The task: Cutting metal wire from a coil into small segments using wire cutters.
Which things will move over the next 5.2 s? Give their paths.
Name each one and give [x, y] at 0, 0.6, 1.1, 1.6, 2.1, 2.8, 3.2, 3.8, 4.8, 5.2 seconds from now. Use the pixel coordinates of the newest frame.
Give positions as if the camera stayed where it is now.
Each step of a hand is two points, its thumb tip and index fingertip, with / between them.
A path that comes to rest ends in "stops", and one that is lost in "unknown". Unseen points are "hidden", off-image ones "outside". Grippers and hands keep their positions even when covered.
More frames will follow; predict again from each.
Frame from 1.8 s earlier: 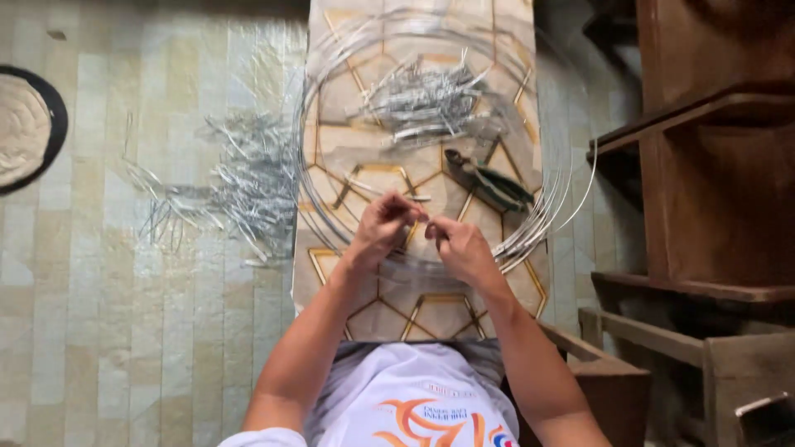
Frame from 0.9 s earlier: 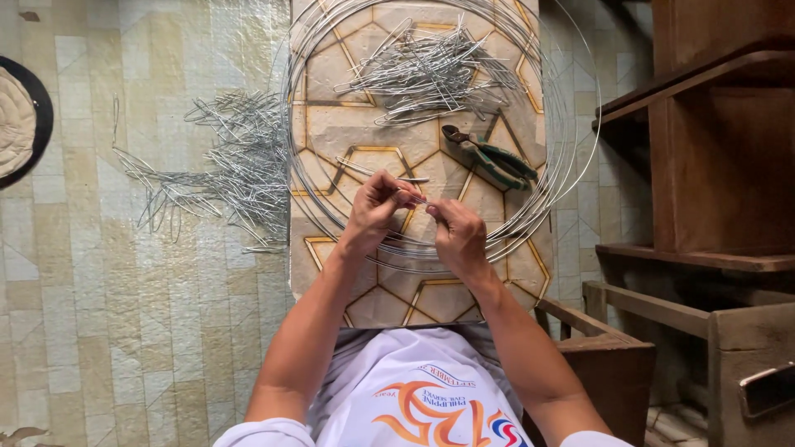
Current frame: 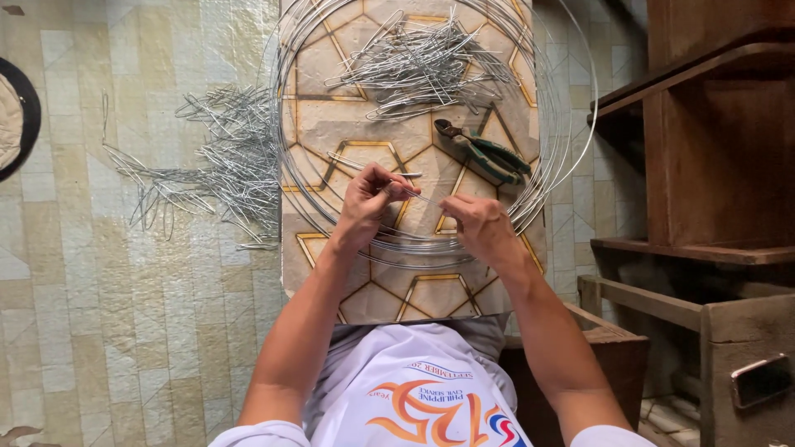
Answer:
green-handled wire cutters: [482, 151] [482, 151] [482, 151] [479, 152] [486, 159] [477, 254] stops
left hand: [401, 181]/[400, 179] [391, 172]/[378, 150] [428, 208]/[433, 206] [433, 210]/[433, 210] [434, 213]/[431, 208] [432, 200]/[428, 202] stops
right hand: [447, 212]/[438, 213] [450, 206]/[447, 201] [446, 210]/[443, 205] [471, 180]/[484, 170] [489, 184]/[499, 182] [490, 263]/[484, 275] [487, 259]/[483, 271] [475, 261]/[471, 270] [466, 261]/[464, 255] [467, 265]/[463, 254]

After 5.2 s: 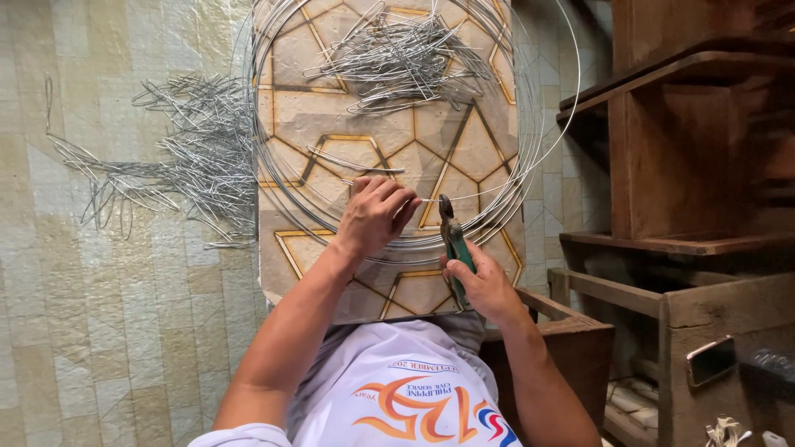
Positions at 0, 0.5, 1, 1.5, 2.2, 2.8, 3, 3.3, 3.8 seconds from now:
green-handled wire cutters: [455, 246] [455, 248] [456, 244] [459, 242] [457, 249] [457, 249] [456, 264] [456, 277] [459, 281]
coil of silver wire: [393, 123] [393, 121] [394, 120] [395, 121] [405, 119] [410, 115] [412, 114] [411, 120] [411, 127]
left hand: [418, 198]/[412, 200] [417, 199]/[413, 202] [418, 199]/[413, 201] [421, 203]/[419, 203] [461, 215]/[465, 196] [466, 209]/[460, 207] [463, 220]/[455, 222] [461, 231]/[449, 233] [466, 232]/[459, 235]
right hand: [449, 262]/[444, 250] [451, 261]/[448, 237] [445, 260]/[445, 253] [440, 270]/[453, 257] [432, 261]/[448, 259] [436, 266]/[450, 265] [439, 282]/[452, 282] [449, 291]/[448, 291] [434, 305]/[455, 303]

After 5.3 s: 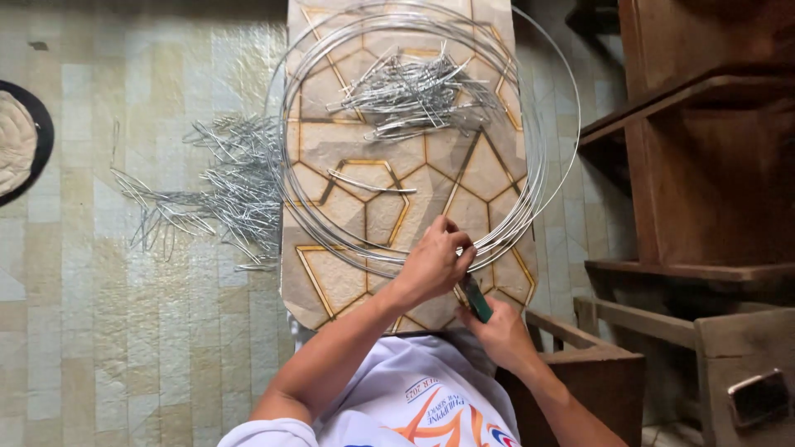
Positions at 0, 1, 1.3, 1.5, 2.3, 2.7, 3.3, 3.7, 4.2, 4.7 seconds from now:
green-handled wire cutters: [472, 294] [472, 293] [475, 292] [477, 294] [463, 281] stops
small bunch of short wire segments: [371, 187] [371, 187] [371, 187] [371, 187] [371, 187] [371, 187] [374, 191] [368, 188] [409, 232] [405, 221]
single short wire segment: hidden hidden [400, 258] [392, 255] [411, 197] [406, 155] [400, 170] [400, 170] hidden hidden
left hand: [475, 248]/[470, 251] [470, 249]/[466, 250] [465, 248]/[460, 248] [459, 242]/[454, 243] [450, 203]/[448, 196] [430, 157]/[434, 142] [328, 194]/[327, 197] [337, 199]/[340, 196] [406, 234]/[411, 223] [404, 224]/[401, 213]
right hand: [457, 309]/[472, 319] [460, 307]/[470, 313] [468, 305]/[481, 291] [470, 309]/[488, 277] [471, 241]/[473, 236] [475, 242]/[476, 237] [472, 243]/[473, 238] [473, 245]/[474, 239] [463, 225]/[468, 217] [439, 224]/[442, 221]

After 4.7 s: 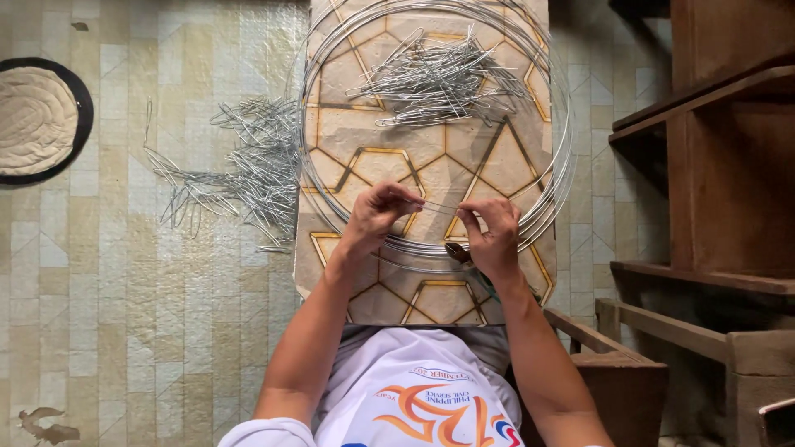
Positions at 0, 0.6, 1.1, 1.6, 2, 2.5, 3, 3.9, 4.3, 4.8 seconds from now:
left hand: [420, 209]/[418, 197] [418, 211]/[419, 187] [420, 209]/[419, 196] [419, 209]/[419, 195] [419, 210]/[420, 195] [421, 210]/[422, 198] [401, 197]/[403, 188] [399, 192]/[399, 182] [395, 194]/[394, 184] [387, 193]/[387, 185]

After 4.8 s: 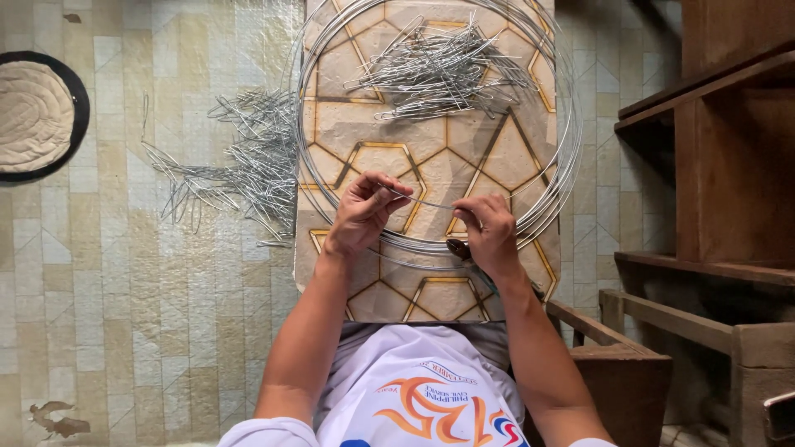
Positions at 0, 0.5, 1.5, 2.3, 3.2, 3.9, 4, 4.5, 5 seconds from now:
left hand: [387, 191]/[388, 183] [372, 184]/[401, 188] [372, 183]/[384, 184] [403, 192]/[411, 194] [386, 182]/[394, 182] [389, 181]/[399, 186] [390, 183]/[400, 186] [387, 178]/[397, 180] [386, 180]/[394, 182]

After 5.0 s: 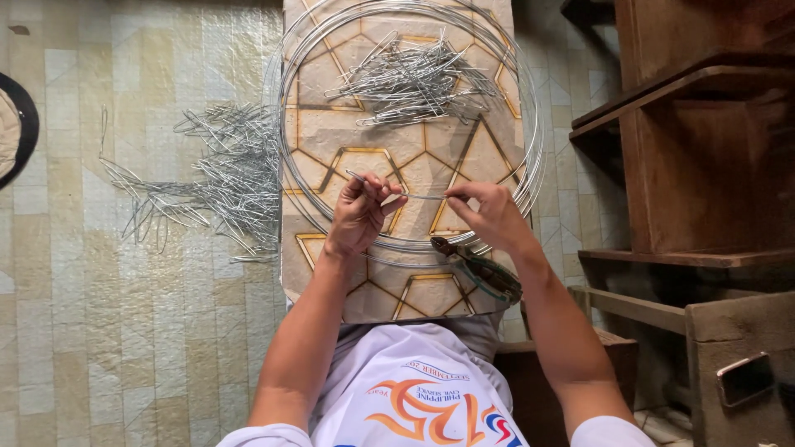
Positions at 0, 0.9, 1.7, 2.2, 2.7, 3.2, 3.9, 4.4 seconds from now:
coil of silver wire: [410, 129] [412, 128] [418, 131] [414, 132] [423, 136] [427, 139] [422, 138] [419, 135]
small bunch of short wire segments: [390, 192] [393, 194] [402, 198] [446, 223] [403, 116] [413, 172] [412, 164] [412, 164]
left hand: [371, 182]/[379, 183] [374, 184]/[383, 188] [394, 190]/[406, 188] [476, 238]/[485, 234] [395, 107]/[402, 94] [408, 173]/[397, 168] [428, 211]/[434, 208] [443, 204]/[442, 205]
right hand: [450, 203]/[445, 196] [446, 204]/[440, 201] [438, 204]/[431, 204] [429, 204]/[424, 205] [434, 211]/[429, 210] [434, 213]/[430, 211] [438, 208]/[438, 199] [447, 207]/[444, 203]

